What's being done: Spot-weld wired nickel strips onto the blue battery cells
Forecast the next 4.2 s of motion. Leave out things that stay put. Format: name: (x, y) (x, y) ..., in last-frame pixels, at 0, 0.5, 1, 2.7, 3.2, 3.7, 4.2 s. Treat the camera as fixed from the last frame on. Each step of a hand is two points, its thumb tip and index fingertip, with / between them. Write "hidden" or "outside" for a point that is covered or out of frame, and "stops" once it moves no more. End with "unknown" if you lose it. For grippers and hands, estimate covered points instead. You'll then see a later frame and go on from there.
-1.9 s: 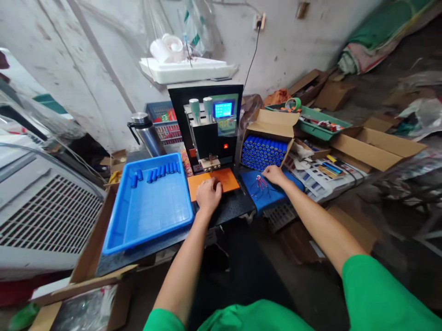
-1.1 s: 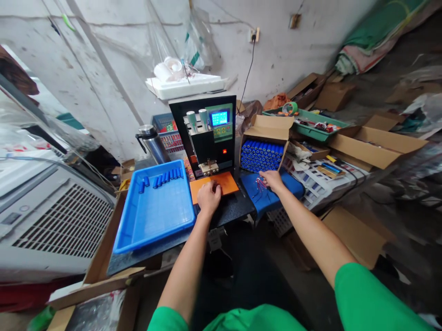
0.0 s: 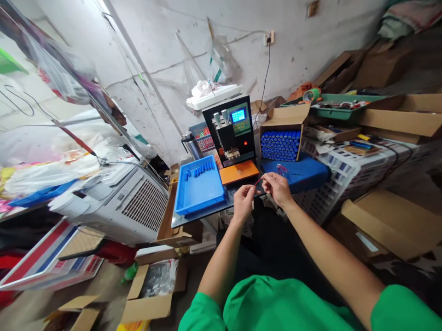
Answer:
red and black lead wire with nickel strips: (259, 183) (254, 227) (259, 232) (267, 226) (269, 226) (260, 179) (238, 163)
blue battery cell: (189, 173) (189, 173) (189, 173) (191, 169) (233, 170) stops
left hand: (256, 186)/(256, 188) (257, 228)/(256, 232) (261, 236)/(261, 236) (197, 164)/(196, 164) (237, 167)/(235, 168) (238, 167)/(237, 167) (237, 167)/(237, 164)
right hand: (264, 173)/(263, 178) (256, 227)/(258, 229) (260, 232)/(262, 234) (263, 223)/(266, 232) (265, 224)/(268, 231) (257, 175)/(259, 180) (237, 157)/(238, 162)

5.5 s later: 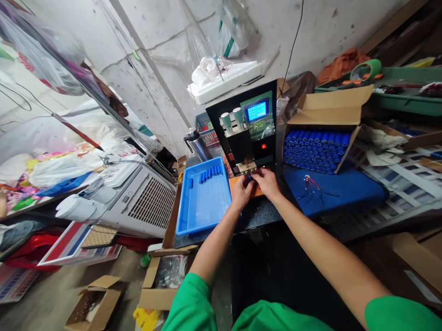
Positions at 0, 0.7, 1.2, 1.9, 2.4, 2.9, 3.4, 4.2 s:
red and black lead wire with nickel strips: (251, 177) (254, 177) (257, 182) stops
left hand: (253, 182)/(253, 175) (254, 180)/(253, 178) (254, 180)/(252, 180) (255, 181)/(251, 183) (252, 178)/(244, 180) (256, 192)/(252, 180) (254, 181)/(252, 180) (256, 181)/(254, 181)
right hand: (252, 172)/(252, 175) (255, 174)/(256, 178) (258, 180)/(259, 183) (256, 187)/(259, 190) (256, 178)/(260, 179) stops

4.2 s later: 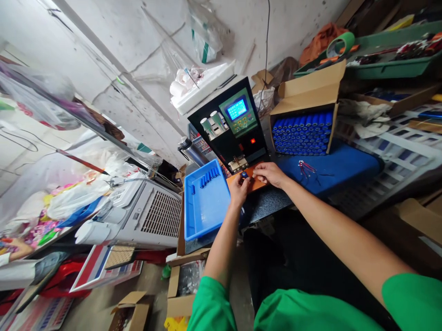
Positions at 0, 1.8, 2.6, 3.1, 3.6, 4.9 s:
red and black lead wire with nickel strips: (252, 176) hidden (246, 172) (246, 173) hidden (274, 125)
blue battery cell: (243, 177) (243, 176) (243, 176) (244, 178) (244, 176) (275, 123)

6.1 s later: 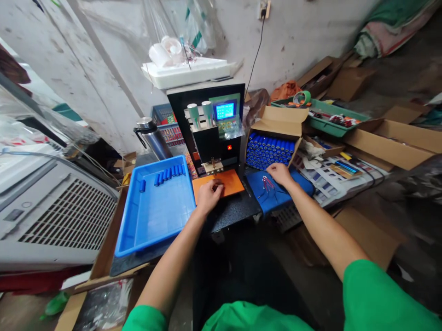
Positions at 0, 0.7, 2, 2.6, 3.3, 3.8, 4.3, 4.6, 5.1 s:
red and black lead wire with nickel strips: (267, 183) (267, 182) (269, 174) (257, 194) (250, 200) (236, 199) (221, 188) stops
left hand: (222, 185)/(222, 182) (222, 185)/(223, 183) (228, 190)/(229, 186) (255, 198)/(251, 193) (248, 203)/(244, 201) (235, 202)/(233, 208) (174, 196)/(176, 197) (152, 193)/(147, 193) (154, 187)/(151, 189)
right hand: (267, 168)/(266, 170) (263, 174)/(264, 176) (263, 160)/(266, 163) (261, 179)/(262, 181) (251, 186)/(253, 187) (234, 201)/(235, 199) (220, 183)/(222, 186) (217, 185)/(221, 191) (219, 181)/(220, 187)

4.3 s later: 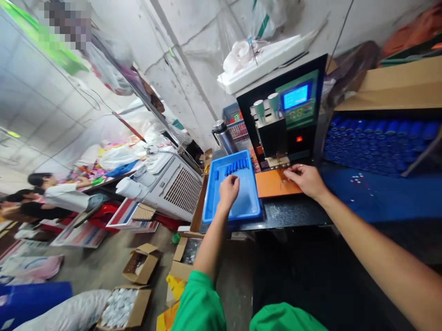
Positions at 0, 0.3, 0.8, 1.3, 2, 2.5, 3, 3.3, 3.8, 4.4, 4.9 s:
bunch of blue battery cells: (233, 167) (233, 167) (233, 167) (234, 162) (231, 164) (231, 163) (230, 169) (244, 169) (273, 163) (282, 166) (283, 165)
left hand: (239, 179)/(240, 179) (222, 175)/(219, 174) (224, 170)/(222, 171) (233, 166)/(224, 168) (229, 172)/(223, 167) (227, 171)/(224, 168) (226, 166)/(223, 166) (234, 160)/(232, 165) (269, 158)/(261, 159) (271, 164)/(263, 161) (272, 164)/(266, 161)

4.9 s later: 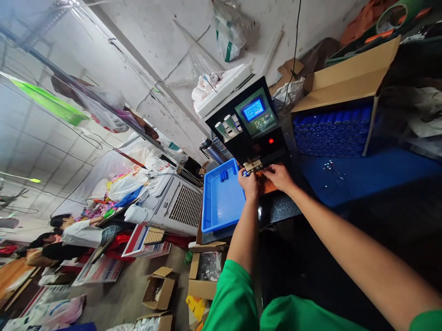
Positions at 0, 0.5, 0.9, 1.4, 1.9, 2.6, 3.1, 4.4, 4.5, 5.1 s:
left hand: (254, 169)/(248, 167) (253, 167)/(250, 167) (254, 168)/(249, 167) (254, 165)/(247, 163) (251, 180)/(245, 177) (259, 183)/(259, 179) (264, 178)/(262, 173) stops

